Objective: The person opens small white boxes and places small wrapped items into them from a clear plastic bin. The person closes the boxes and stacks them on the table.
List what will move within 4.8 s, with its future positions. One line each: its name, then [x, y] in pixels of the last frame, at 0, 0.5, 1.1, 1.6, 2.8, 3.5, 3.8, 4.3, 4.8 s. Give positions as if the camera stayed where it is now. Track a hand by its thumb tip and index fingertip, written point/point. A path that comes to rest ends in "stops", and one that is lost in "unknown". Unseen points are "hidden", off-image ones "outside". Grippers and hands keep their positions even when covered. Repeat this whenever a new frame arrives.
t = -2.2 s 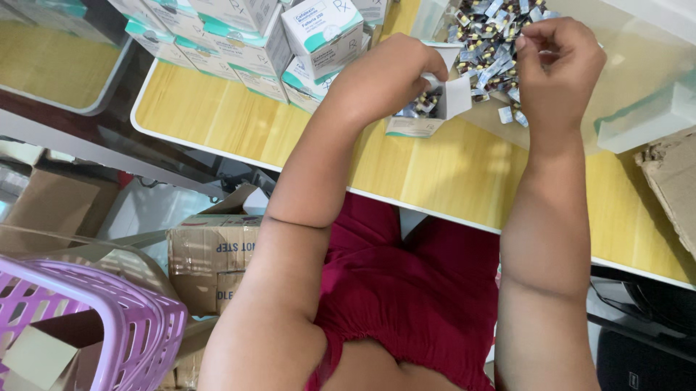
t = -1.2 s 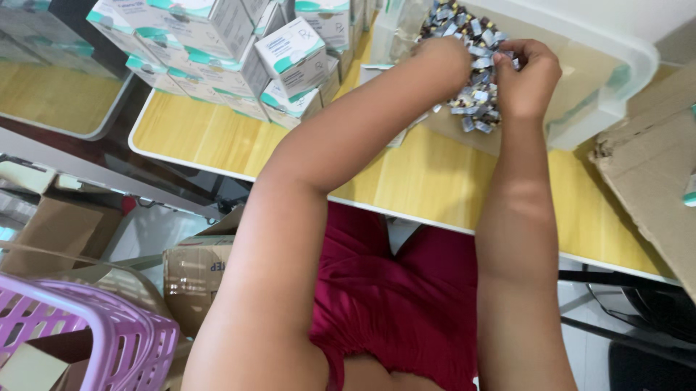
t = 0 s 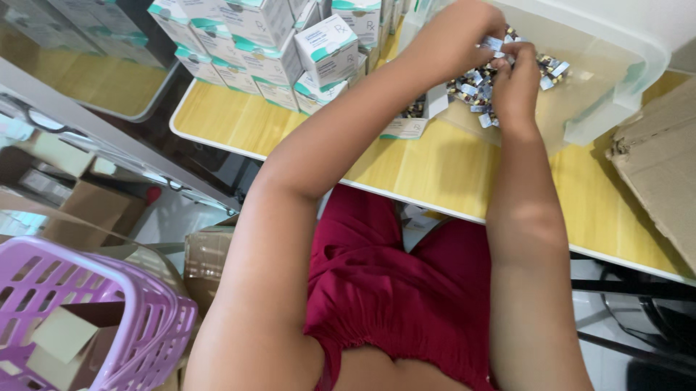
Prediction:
small bunch of foil-wrapped capsules: [505, 61] [467, 75] [420, 93] hidden hidden hidden hidden hidden hidden
left hand: [486, 53]/[489, 38] [393, 90]/[399, 76] [398, 88]/[402, 72] [396, 86]/[391, 59] [392, 87]/[383, 87] [390, 90]/[381, 91] [390, 91]/[381, 92] [390, 87]/[379, 90] [475, 106]/[487, 85]
right hand: [506, 60]/[508, 49] [513, 38]/[510, 36] [426, 84]/[424, 78] unknown

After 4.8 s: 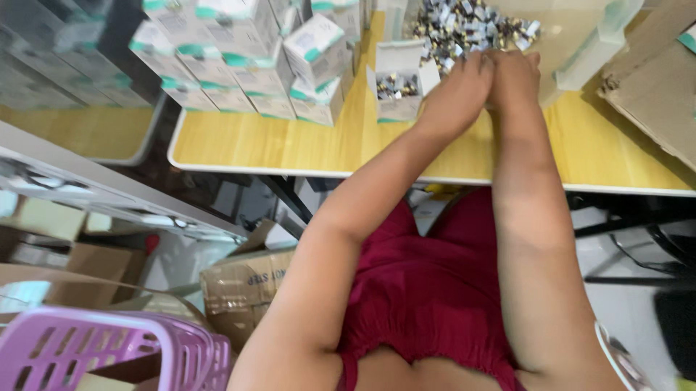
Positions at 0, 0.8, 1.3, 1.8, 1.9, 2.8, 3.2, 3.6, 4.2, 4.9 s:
small bunch of foil-wrapped capsules: hidden hidden [480, 70] [487, 67] [489, 67] [475, 82] [404, 92] hidden hidden hidden
left hand: [472, 89]/[479, 67] [469, 79]/[481, 69] [473, 86]/[475, 86] [471, 89]/[476, 76] [475, 88]/[479, 77] [397, 85]/[394, 79] [387, 92]/[385, 90] [387, 92]/[386, 92] [428, 126]/[424, 120] [383, 101]/[378, 94]
right hand: [486, 73]/[489, 59] [503, 51]/[505, 44] [490, 76]/[481, 62] [492, 71]/[487, 61] [492, 69]/[488, 61] [462, 73]/[460, 68] [406, 92]/[403, 81] [466, 83]/[483, 61] [483, 70]/[485, 63] [398, 95]/[390, 84]

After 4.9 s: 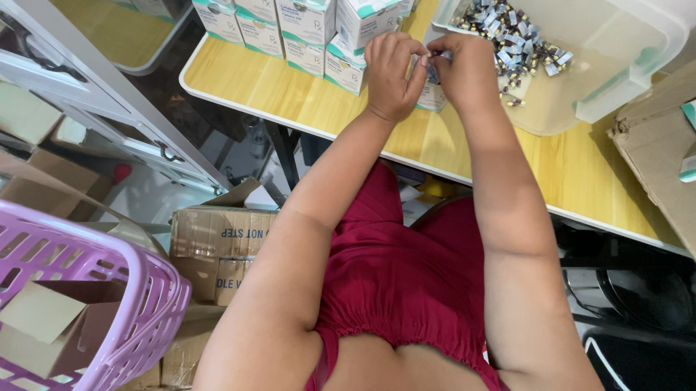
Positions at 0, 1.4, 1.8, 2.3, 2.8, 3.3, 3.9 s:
white and teal medicine box: [432, 85] [432, 85] [432, 85] [436, 80] [442, 79] stops
left hand: [424, 59]/[421, 49] [428, 58]/[426, 50] [426, 57]/[424, 46] [443, 70]/[421, 30] [449, 93]/[434, 31] [446, 99]/[432, 56] [441, 98]/[427, 48]
right hand: [435, 59]/[430, 46] [507, 26]/[513, 19] [479, 41]/[484, 35] [497, 44]/[501, 36] [466, 58]/[475, 50] [467, 58]/[492, 30] [447, 70]/[454, 61]

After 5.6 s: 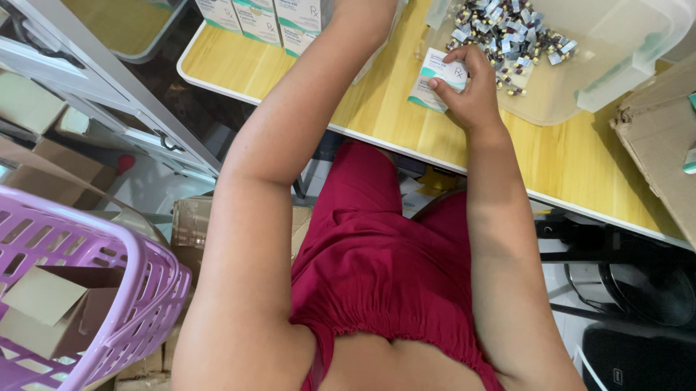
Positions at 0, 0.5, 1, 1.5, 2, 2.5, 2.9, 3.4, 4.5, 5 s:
white and teal medicine box: [437, 80] [437, 84] [429, 81] [361, 4] [352, 3] [344, 3] stops
white and teal medicine box: hidden hidden hidden hidden hidden outside outside [606, 94] [404, 67] [402, 78]
right hand: [432, 83]/[450, 66] [432, 85]/[449, 66] [425, 88]/[441, 62] [354, 23]/outside [348, 37]/outside [549, 81]/[556, 74] [682, 134]/outside [622, 115]/[631, 83] [435, 65]/[434, 41] [425, 73]/[412, 51]

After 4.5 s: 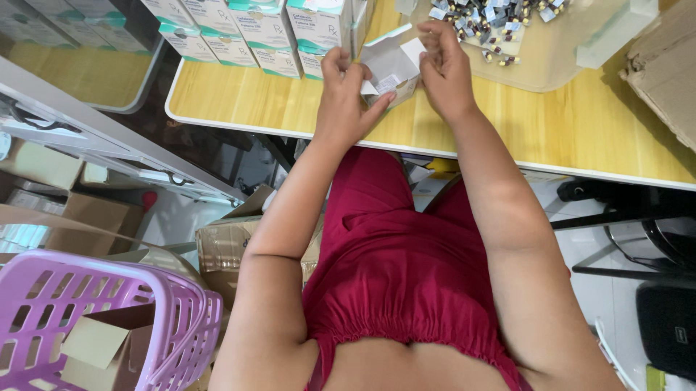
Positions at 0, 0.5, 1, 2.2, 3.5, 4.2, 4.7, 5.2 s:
white and teal medicine box: [391, 72] [391, 83] [393, 77] [402, 63] stops
left hand: [390, 97]/[365, 76] [387, 110]/[363, 59] [397, 102]/[365, 51] [476, 54]/[471, 22] [489, 64]/[492, 41] [489, 41]/[507, 24] [498, 45]/[497, 31] [503, 46]/[508, 26]
right hand: [425, 59]/[420, 35] [416, 69]/[398, 49] [418, 61]/[411, 37] [478, 18]/outside [501, 16]/[502, 2] [510, 36]/[507, 20] [504, 30]/[506, 18] [506, 30]/[505, 20]

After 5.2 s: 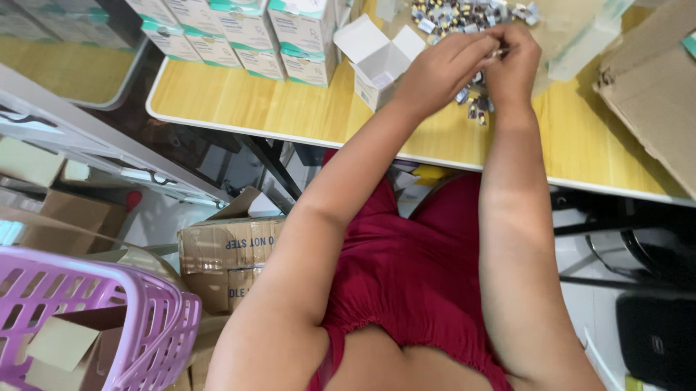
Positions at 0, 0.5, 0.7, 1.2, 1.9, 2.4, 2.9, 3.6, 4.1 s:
white and teal medicine box: [380, 73] [368, 76] [376, 72] [392, 82] [380, 80] stops
foil-wrapped capsule: hidden hidden hidden hidden hidden hidden [493, 41] [429, 34] [383, 79]
left hand: [484, 60]/[488, 41] [411, 56]/[409, 42] [424, 50]/[421, 37] [400, 64]/[403, 51] [383, 99]/[377, 76] [444, 105]/[449, 72] [448, 106]/[461, 93] [446, 105]/[459, 94] [459, 106]/[466, 94]
right hand: [490, 44]/[488, 34] [478, 53]/[477, 43] [477, 54]/[476, 44] [479, 50]/[479, 42] [455, 42]/[467, 38] [469, 70]/[476, 55] [487, 44]/[493, 35] [430, 46]/[433, 32] [400, 62]/[393, 43]

